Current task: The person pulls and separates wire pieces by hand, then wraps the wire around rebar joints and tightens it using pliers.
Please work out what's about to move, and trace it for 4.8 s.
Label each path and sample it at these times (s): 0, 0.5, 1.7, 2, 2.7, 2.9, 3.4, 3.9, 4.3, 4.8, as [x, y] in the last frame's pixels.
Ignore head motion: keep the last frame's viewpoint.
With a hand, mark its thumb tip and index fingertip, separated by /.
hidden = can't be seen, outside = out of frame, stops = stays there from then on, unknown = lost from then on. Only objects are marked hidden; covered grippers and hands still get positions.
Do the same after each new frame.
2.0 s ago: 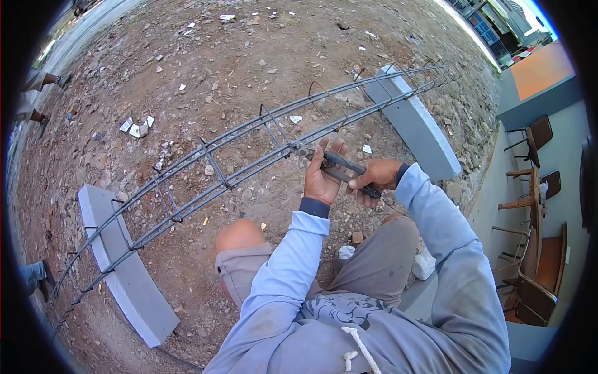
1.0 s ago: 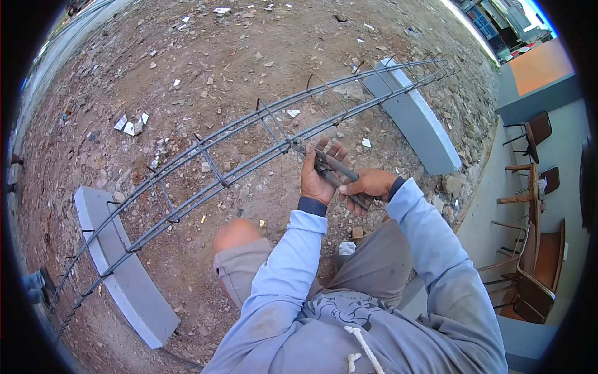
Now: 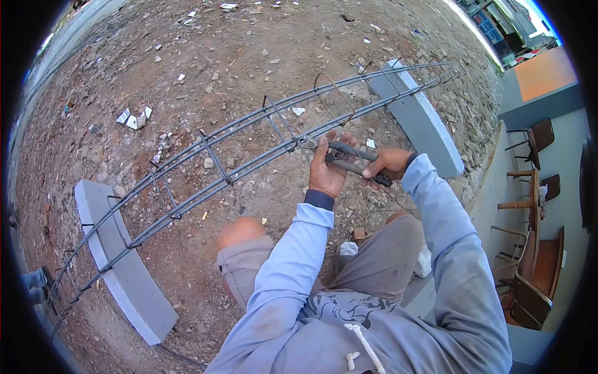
dark metal pliers: [344, 157] [338, 166] [331, 171] [322, 175] [302, 187] [298, 194] stops
thin tie wire: [394, 199] hidden hidden hidden hidden hidden hidden hidden hidden [350, 106]
left hand: [319, 136]/[334, 137] [318, 136]/[328, 147] [313, 148]/[320, 148] [311, 154]/[317, 155] [300, 170]/[285, 170] [309, 162]/[305, 162] [260, 122]/[252, 110] [261, 119]/[254, 115] [260, 109]/[249, 106] [257, 106]/[248, 108]
right hand: [365, 175]/[366, 183] [354, 188]/[361, 172] [349, 178]/[355, 187] [336, 181]/[341, 169] [337, 160]/[338, 158] [342, 154]/[341, 152] [344, 158]/[345, 156] [345, 160]/[341, 157] [339, 169]/[333, 168] [355, 127]/[351, 127]

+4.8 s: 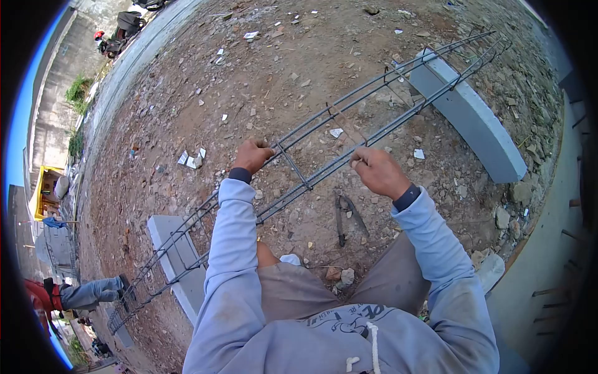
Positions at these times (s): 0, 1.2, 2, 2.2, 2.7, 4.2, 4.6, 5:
thin tie wire: [349, 140] [282, 145] [275, 145] [275, 137] [276, 141] [283, 144] stops
left hand: [272, 151]/[268, 153] [271, 142]/[278, 136] [268, 144]/[276, 138] [265, 141]/[274, 135] [272, 134]/[276, 138] [280, 150]/[273, 151] [276, 146]/[281, 152] [278, 144]/[283, 154]
right hand: [356, 164]/[355, 163] [288, 148]/[284, 147] [279, 140]/[290, 139] [280, 139]/[290, 138] [277, 142]/[289, 139] [286, 139]/[292, 139] [291, 142]/[291, 143] [288, 143]/[290, 144]

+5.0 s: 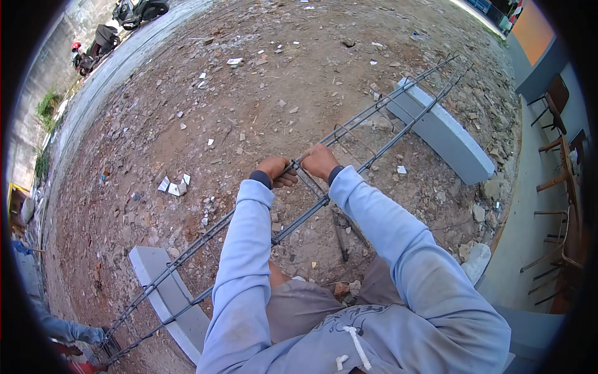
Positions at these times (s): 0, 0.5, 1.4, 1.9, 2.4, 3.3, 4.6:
dark metal pliers: [343, 231] [343, 231] [343, 231] [343, 231] [343, 231] [341, 231] [342, 218]
thin tie wire: [296, 163] [295, 163] [304, 96] [304, 110] [332, 96] [278, 145] [280, 145]
left hand: [289, 163]/[295, 173] [288, 160]/[291, 163] stops
right hand: [304, 161]/[303, 162] [302, 162]/[304, 162] [295, 144]/[293, 142] [286, 145]/[283, 145] [302, 149]/[303, 146] [342, 228]/[354, 219] [342, 229]/[348, 220]

